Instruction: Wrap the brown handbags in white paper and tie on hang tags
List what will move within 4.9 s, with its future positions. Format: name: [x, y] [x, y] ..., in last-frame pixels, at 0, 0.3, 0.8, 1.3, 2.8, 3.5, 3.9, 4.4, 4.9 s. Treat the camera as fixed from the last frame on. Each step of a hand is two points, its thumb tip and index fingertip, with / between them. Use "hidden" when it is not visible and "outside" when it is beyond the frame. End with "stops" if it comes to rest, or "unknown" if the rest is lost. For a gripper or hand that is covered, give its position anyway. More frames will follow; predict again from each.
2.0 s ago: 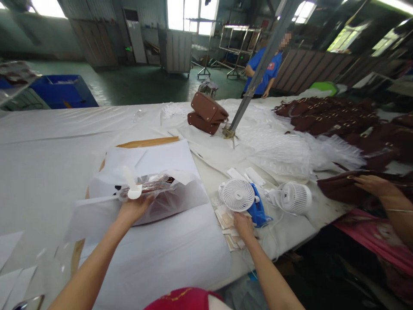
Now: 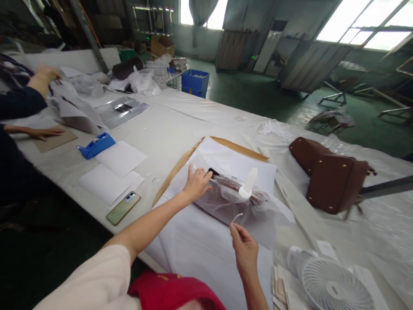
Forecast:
brown handbag wrapped in white paper: [234, 199] [230, 199] [235, 192] stops
paper hang tag with string: [235, 239] [227, 241] [217, 218] [223, 215] [218, 211] [220, 208] [216, 208] [217, 205] [220, 197]
left hand: [211, 185]/[212, 174] [210, 200]/[209, 203] [220, 177]/[218, 178] [221, 180]/[217, 177] [213, 185]/[211, 185] [214, 191]/[214, 195] [214, 188]/[213, 196] [211, 192]/[210, 195] [215, 186]/[214, 187]
right hand: [232, 226]/[231, 225] [225, 209]/[226, 210] [220, 191]/[223, 195] [223, 193]/[225, 197] [215, 186]/[217, 188] [218, 200]/[221, 194] [216, 205]/[214, 200] [220, 204]/[219, 205] [224, 191]/[221, 191]

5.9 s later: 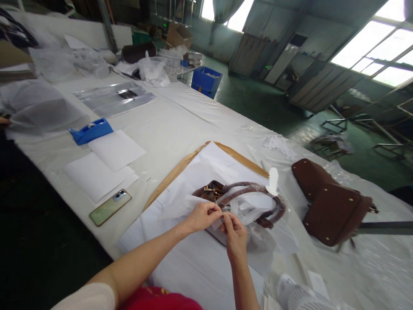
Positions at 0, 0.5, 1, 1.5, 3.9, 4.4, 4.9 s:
paper hang tag with string: [219, 223] [218, 223] [209, 223] [145, 130] stops
translucent white wrapping sheet: hidden hidden hidden hidden [234, 218] [213, 210] [223, 215]
left hand: [221, 213]/[221, 216] [220, 214]/[221, 217] [221, 218]/[216, 215] [276, 214]/[281, 181] [209, 279]/[228, 263] [163, 255]/[164, 258] [163, 256]/[157, 270]
right hand: [225, 215]/[221, 214] [224, 215]/[220, 214] [223, 219]/[218, 222] [227, 244]/[221, 242] [203, 272]/[209, 263] [198, 273]/[212, 253] [180, 218]/[182, 202]

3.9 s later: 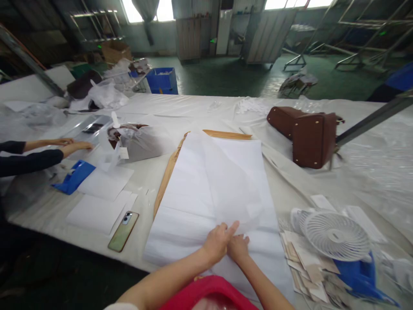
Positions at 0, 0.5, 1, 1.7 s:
translucent white wrapping sheet: [229, 185] [211, 188] [219, 187] [215, 193]
left hand: [225, 241]/[236, 222] [185, 246]/[188, 248] [183, 245]/[183, 258] [174, 229]/[171, 224]
right hand: [224, 241]/[227, 232] [221, 244]/[225, 223] [185, 209]/[181, 195] [180, 217]/[178, 199]

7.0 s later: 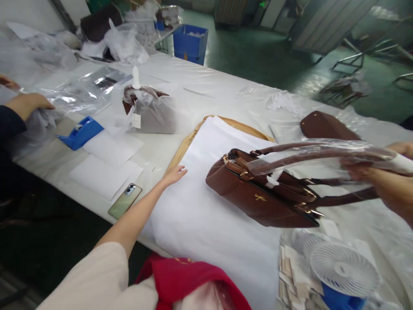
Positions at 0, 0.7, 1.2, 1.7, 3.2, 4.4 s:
brown handbag with gold hardware: hidden [249, 200] [257, 208] [246, 200] [248, 203] [254, 195]
translucent white wrapping sheet: [216, 211] [217, 217] [222, 222] [222, 222] [220, 221] [239, 213]
left hand: [186, 171]/[181, 164] [157, 214]/[154, 200] [252, 212]/[262, 196] [245, 207]/[245, 199] [239, 210]/[249, 200] [227, 192]/[227, 193]

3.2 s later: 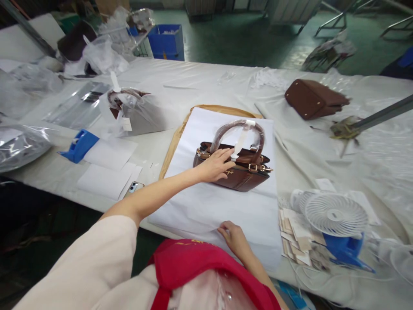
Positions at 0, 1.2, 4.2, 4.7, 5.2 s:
brown handbag with gold hardware: [232, 168] [236, 161] hidden hidden [243, 153]
translucent white wrapping sheet: [216, 194] [229, 181] [226, 152] [228, 146] [235, 157]
left hand: [226, 176]/[233, 165] [213, 163]/[214, 164] unknown
right hand: [220, 226]/[220, 230] [236, 197]/[233, 189] [244, 123]/[243, 126] [242, 126]/[240, 128] unknown

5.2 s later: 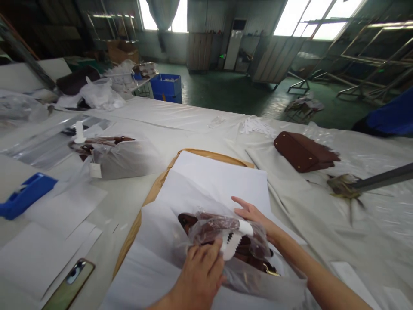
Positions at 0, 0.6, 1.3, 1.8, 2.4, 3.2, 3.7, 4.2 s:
brown handbag with gold hardware: [227, 248] [224, 264] [220, 260] [218, 268] [218, 267] [213, 254] stops
translucent white wrapping sheet: [216, 250] [216, 264] [216, 268] [216, 278] [215, 281] [200, 264] stops
left hand: [224, 274]/[223, 257] [244, 277]/[252, 243] [227, 275]/[231, 269] [207, 298]/[216, 288] [206, 291]/[203, 286] outside/[223, 299] outside/[228, 304] outside/[232, 308]

